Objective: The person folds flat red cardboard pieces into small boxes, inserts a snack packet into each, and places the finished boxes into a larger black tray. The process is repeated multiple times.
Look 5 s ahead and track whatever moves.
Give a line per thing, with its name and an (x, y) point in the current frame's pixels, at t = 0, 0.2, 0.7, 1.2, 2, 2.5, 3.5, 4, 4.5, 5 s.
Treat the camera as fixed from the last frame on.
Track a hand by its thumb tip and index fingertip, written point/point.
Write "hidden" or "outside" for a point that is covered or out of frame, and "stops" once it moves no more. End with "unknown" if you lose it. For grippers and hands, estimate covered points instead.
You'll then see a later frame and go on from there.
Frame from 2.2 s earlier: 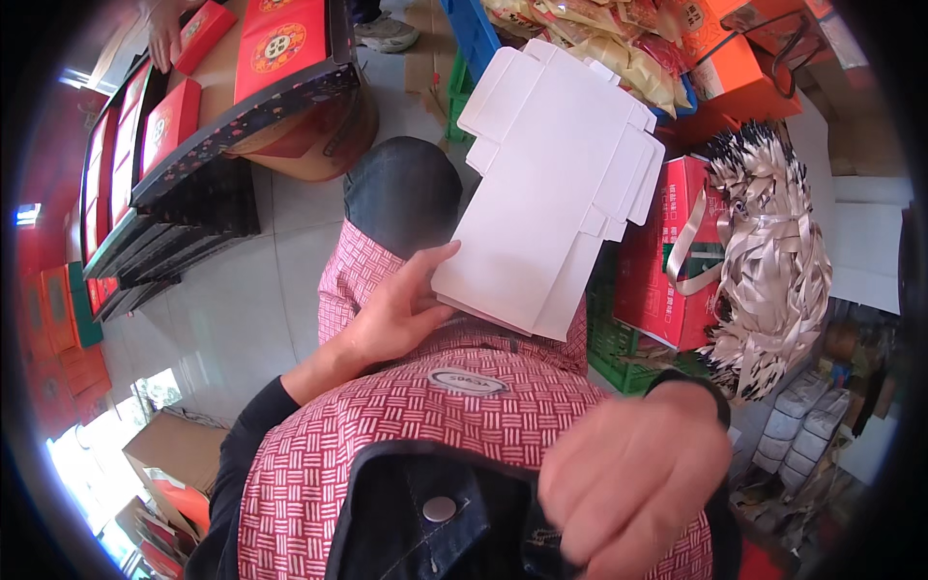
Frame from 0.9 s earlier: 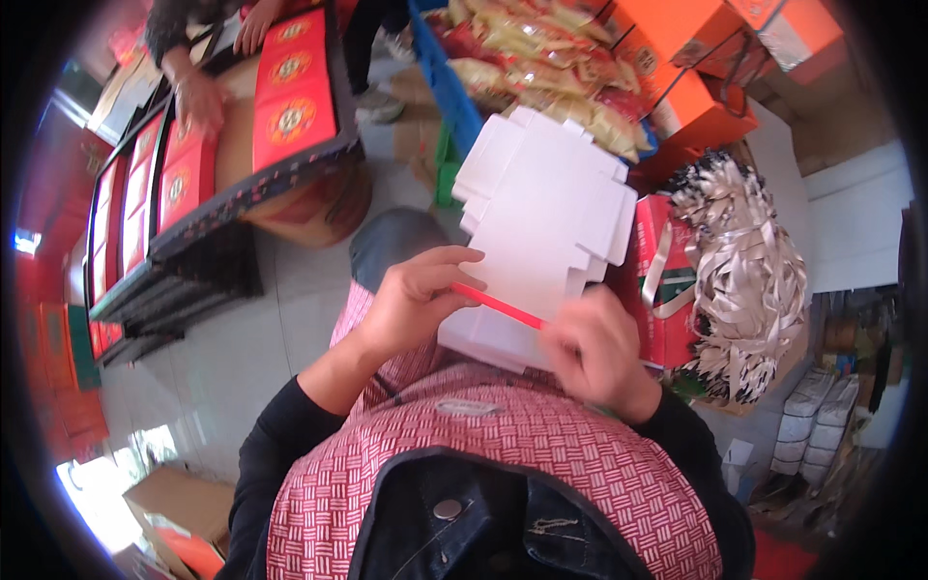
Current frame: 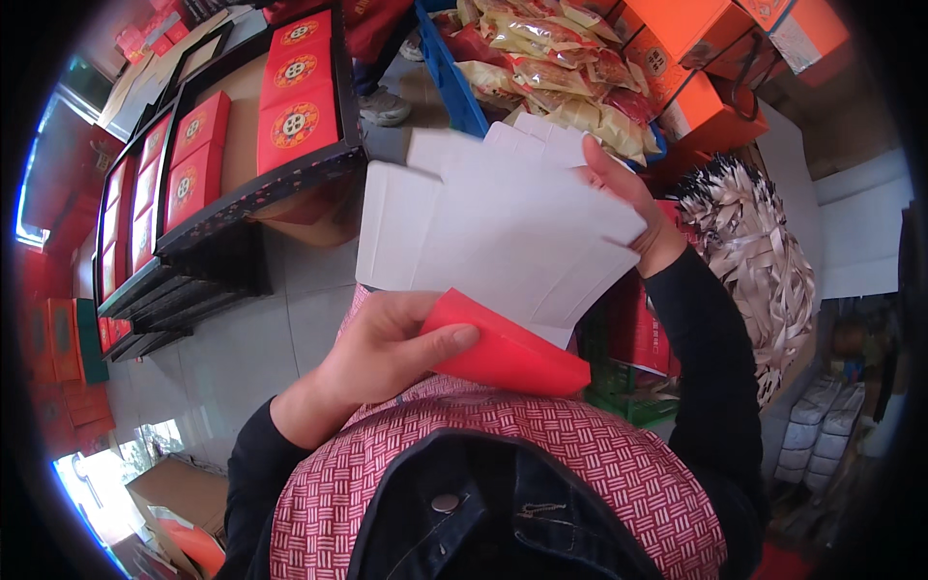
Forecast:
red cardboard box: (500, 261) (494, 294) (464, 315) (450, 317) (445, 323) (438, 325) (429, 327) stops
left hand: (468, 334)/(482, 324) (453, 297)/(469, 296) (438, 304)/(448, 305) (426, 303)/(438, 297) (422, 318)/(430, 307) (433, 335)/(419, 311) (409, 298)/(422, 291) (412, 290)/(421, 289) stops
right hand: (578, 137)/(520, 162) (505, 202)/(473, 240) (467, 270)/(445, 258) (462, 279)/(438, 254) (463, 286)/(433, 267) (457, 296)/(432, 267) (471, 306)/(428, 266) (477, 310)/(437, 268) (479, 317)/(437, 272) (473, 321)/(437, 287)

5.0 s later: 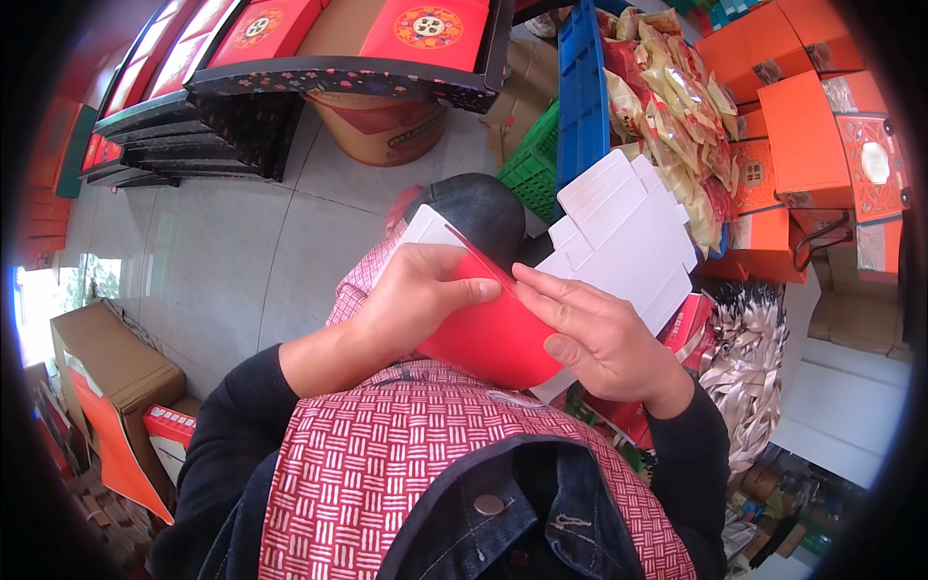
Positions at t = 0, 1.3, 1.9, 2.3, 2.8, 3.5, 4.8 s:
red cardboard box: (490, 319) (502, 250) (496, 288) (503, 308) (500, 304) (505, 314) (487, 310)
left hand: (491, 281)/(494, 281) (468, 206)/(468, 159) (467, 206)/(491, 218) (475, 235)/(485, 233) (484, 266)/(476, 205) (497, 277)/(496, 228) (484, 279)/(473, 250)
right hand: (545, 342)/(523, 289) (556, 244)/(574, 203) (567, 252)/(566, 243) (545, 255)/(546, 256) (526, 261)/(509, 229) (525, 268)/(509, 248) (550, 291)/(558, 281)

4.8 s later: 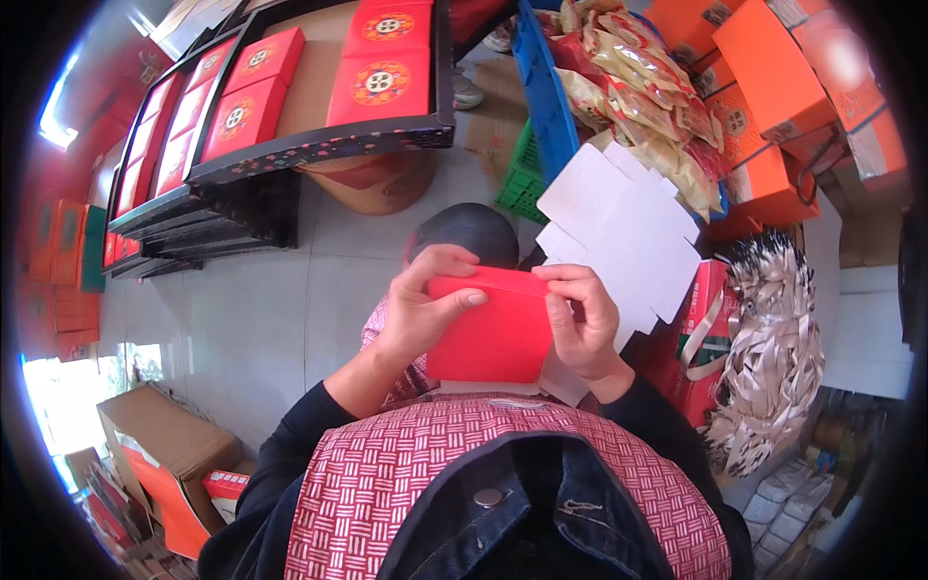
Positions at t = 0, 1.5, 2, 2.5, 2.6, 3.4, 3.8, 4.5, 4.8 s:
red cardboard box: (490, 326) (442, 255) (467, 250) (493, 287) (480, 315) (480, 342) (470, 343) (475, 341) (470, 347)
yellow snack packet: hidden (671, 173) (492, 261) hidden hidden hidden hidden hidden hidden
left hand: (482, 298)/(468, 274) (376, 225)/(393, 207) (383, 224)/(402, 196) (411, 294)/(402, 246) (404, 287)/(415, 251) (441, 308)/(445, 293) (468, 334)/(443, 295) (474, 337)/(436, 287) (477, 344)/(430, 271)
right hand: (545, 296)/(551, 285) (687, 186)/(685, 158) (587, 217)/(565, 155) (537, 306)/(575, 243) (525, 328)/(553, 266) (521, 255)/(504, 273) (482, 309)/(458, 288) (479, 296)/(461, 275) (478, 304)/(453, 282)

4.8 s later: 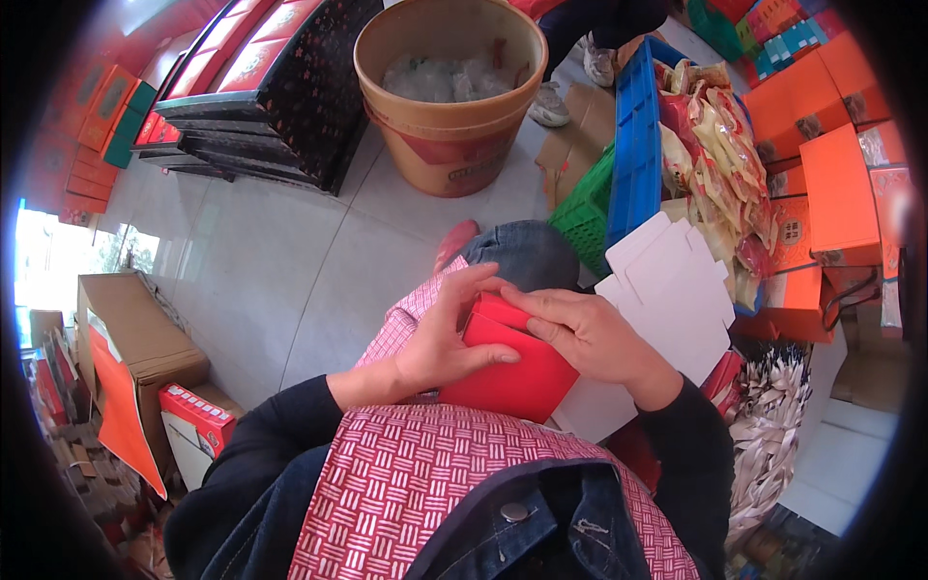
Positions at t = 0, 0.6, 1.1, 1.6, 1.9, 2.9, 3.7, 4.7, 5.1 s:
red cardboard box: (508, 362) (514, 365) (515, 365) (517, 369) (511, 372) (514, 334) (564, 290) (493, 34) (503, 84)
left hand: (513, 361)/(493, 274) (506, 355)/(504, 312) (512, 348)/(507, 309) (504, 337)/(518, 306) (476, 314)/(505, 318) (490, 277)/(498, 274) (511, 308)/(514, 265) (459, 48)/(452, 38) (486, 76)/(474, 88)
right hand: (531, 324)/(513, 293) (579, 311)/(565, 289) (582, 326)/(582, 309) (590, 352)/(584, 345) (594, 355)/(582, 352) (578, 366)/(574, 330) (572, 347)/(573, 296) (648, 323)/(641, 307) (653, 330)/(644, 321)

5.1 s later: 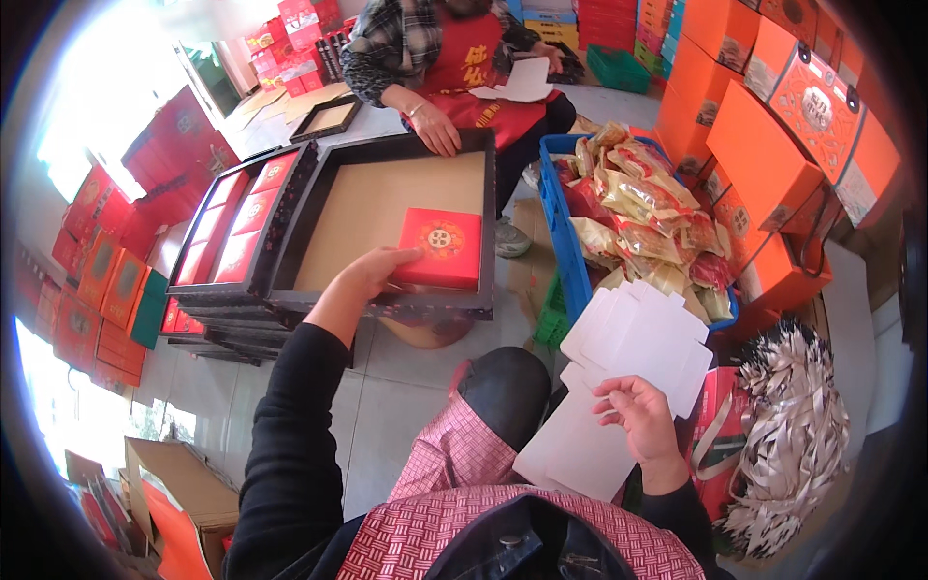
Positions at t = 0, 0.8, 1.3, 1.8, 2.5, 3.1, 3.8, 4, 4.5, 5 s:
red cardboard box: (616, 384) (616, 384) (617, 392) (620, 387) (611, 415) (556, 450) (549, 451) (551, 453) (549, 453) (541, 454)
left hand: (422, 248)/(420, 258) (437, 244)/(433, 216) (491, 422)/(505, 409) (513, 434)/(524, 421) (554, 440)/(549, 427) (547, 446)/(546, 424) (542, 449)/(534, 420) (546, 441)/(547, 433) (541, 437)/(546, 435) (537, 435)/(544, 435)
right hand: (613, 393)/(605, 389) (663, 440)/(657, 430) (599, 495)/(610, 477) (595, 484)/(607, 483) (621, 403)/(607, 390) (590, 424)/(567, 413) (584, 434)/(565, 413) (583, 435)/(568, 415) (571, 428)/(564, 420) (572, 437)/(561, 425)

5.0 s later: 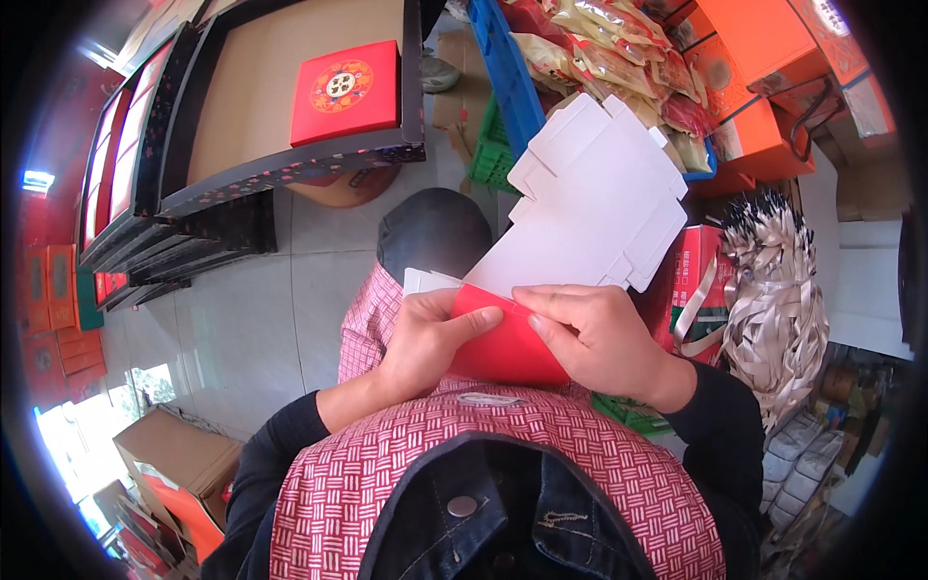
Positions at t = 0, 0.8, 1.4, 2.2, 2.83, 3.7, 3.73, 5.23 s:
red cardboard box: (500, 332) (507, 335) (508, 337) (507, 339) (519, 347) (578, 254) (569, 256) (548, 310)
left hand: (492, 309)/(501, 306) (498, 311)/(508, 309) (499, 312)/(509, 312) (502, 311)/(510, 314) (515, 329)/(522, 327) (543, 219)/(528, 151) (538, 229)/(521, 164) (513, 245)/(529, 239)
right hand: (540, 312)/(523, 295) (547, 332)/(538, 309) (541, 329)/(539, 314) (546, 331)/(541, 319) (540, 354)/(540, 316) (615, 252)/(604, 228) (610, 252)/(599, 225) (647, 251)/(621, 263)

